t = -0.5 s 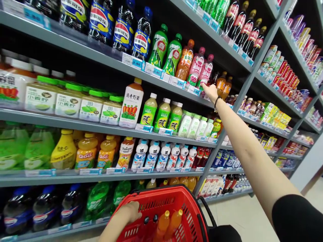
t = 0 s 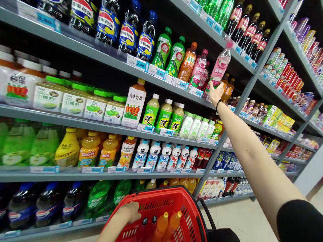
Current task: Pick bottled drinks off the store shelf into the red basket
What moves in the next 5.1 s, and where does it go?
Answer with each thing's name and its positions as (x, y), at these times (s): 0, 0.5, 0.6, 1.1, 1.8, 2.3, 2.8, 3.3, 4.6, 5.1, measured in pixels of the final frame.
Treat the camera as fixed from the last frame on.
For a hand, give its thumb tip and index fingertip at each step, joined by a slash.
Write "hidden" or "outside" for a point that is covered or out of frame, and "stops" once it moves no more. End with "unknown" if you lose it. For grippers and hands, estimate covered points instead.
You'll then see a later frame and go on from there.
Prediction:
pink bottle with pink and green label: (220, 69) (213, 130) (212, 143) (175, 202) (179, 214) (173, 215) (179, 231) (178, 223) (177, 241) outside
left hand: (139, 218)/(135, 219) (147, 208)/(144, 211) (154, 202)/(151, 207) (172, 184)/(175, 186) (181, 199)/(179, 192) (183, 210)/(172, 193) (188, 227)/(181, 199) (183, 226)/(178, 198) outside/(180, 238) outside/(179, 229)

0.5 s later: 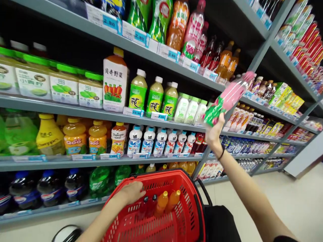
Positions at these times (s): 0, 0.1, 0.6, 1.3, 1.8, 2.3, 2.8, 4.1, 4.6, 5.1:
pink bottle with pink and green label: (211, 112) (209, 127) (168, 186) (173, 197) (168, 198) (173, 211) (172, 205) (176, 213) stops
left hand: (143, 191)/(140, 193) (149, 185)/(147, 190) (165, 169)/(169, 171) (174, 184)/(173, 176) (177, 193)/(166, 178) (182, 210)/(175, 184) (177, 208)/(172, 183) (182, 218)/(179, 212) (182, 215)/(177, 205) (172, 209)/(169, 208)

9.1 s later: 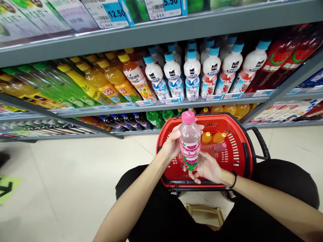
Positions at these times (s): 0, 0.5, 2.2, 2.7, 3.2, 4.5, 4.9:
pink bottle with pink and green label: (190, 142) (191, 142) (203, 141) (212, 146) (214, 147) (206, 148) (206, 148)
left hand: (181, 132)/(192, 120) (181, 134)/(195, 121) (210, 144)/(207, 134) (216, 148)/(214, 143) (214, 148)/(214, 145) (181, 146)/(180, 139) (180, 147)/(180, 139)
right hand: (197, 151)/(188, 164) (198, 151)/(188, 163) (192, 168)/(198, 170) unknown

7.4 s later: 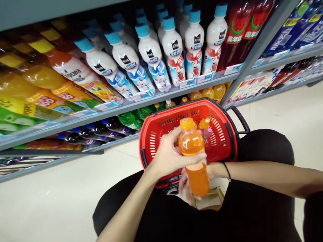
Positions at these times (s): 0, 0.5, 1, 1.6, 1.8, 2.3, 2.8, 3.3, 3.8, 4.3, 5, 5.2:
orange soda bottle: (194, 157) (192, 143) (195, 152) (183, 141) (174, 131) (186, 137) (188, 135) stops
left hand: (202, 157)/(196, 135) (196, 146)/(193, 126) (204, 158)/(187, 137) (189, 137)/(178, 120) (183, 134)/(174, 119) (191, 141)/(187, 133) (192, 136)/(188, 131) (193, 136)/(190, 135) (169, 146)/(167, 141) (165, 145)/(165, 137) stops
right hand: (176, 161)/(172, 179) (187, 147)/(180, 164) (179, 173)/(180, 186) unknown

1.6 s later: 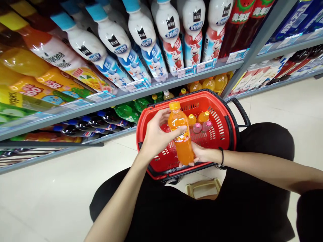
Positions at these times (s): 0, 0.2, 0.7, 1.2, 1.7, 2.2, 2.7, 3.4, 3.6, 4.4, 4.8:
orange soda bottle: (181, 134) (171, 124) (184, 131) (187, 129) stops
green 7-Up bottle: hidden hidden hidden hidden hidden hidden hidden hidden hidden (149, 138) (160, 122)
left hand: (186, 130)/(174, 112) (180, 127)/(171, 111) (190, 135)/(185, 127) (191, 129)/(187, 125) (192, 130)/(189, 128) (166, 139)/(164, 134) (161, 138)/(162, 130) (160, 137)/(160, 129) (160, 137)/(160, 129) (127, 123)/(140, 90) (154, 123)/(143, 92)

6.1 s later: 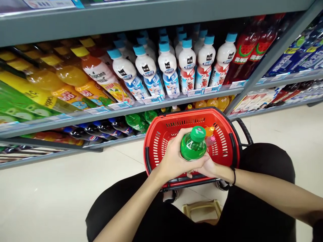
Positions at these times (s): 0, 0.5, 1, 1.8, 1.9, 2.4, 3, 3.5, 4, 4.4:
green 7-Up bottle: (193, 146) (193, 146) (192, 145) (192, 144) (192, 144) (192, 144) (170, 138) stops
left hand: (207, 159)/(198, 134) (204, 162)/(198, 135) (203, 161)/(197, 135) (205, 159)/(197, 134) (206, 158)/(197, 134) (206, 158)/(197, 134) (155, 115)/(164, 117) (147, 114)/(157, 117) (146, 116)/(156, 119) (144, 116)/(155, 115)
right hand: (192, 147)/(182, 156) (194, 146)/(183, 153) (193, 146)/(183, 154) (194, 147)/(184, 154) (194, 146)/(184, 154) (193, 146)/(182, 155) (192, 148)/(179, 149) (189, 160)/(190, 136) (189, 160)/(190, 137) (194, 148)/(189, 140)

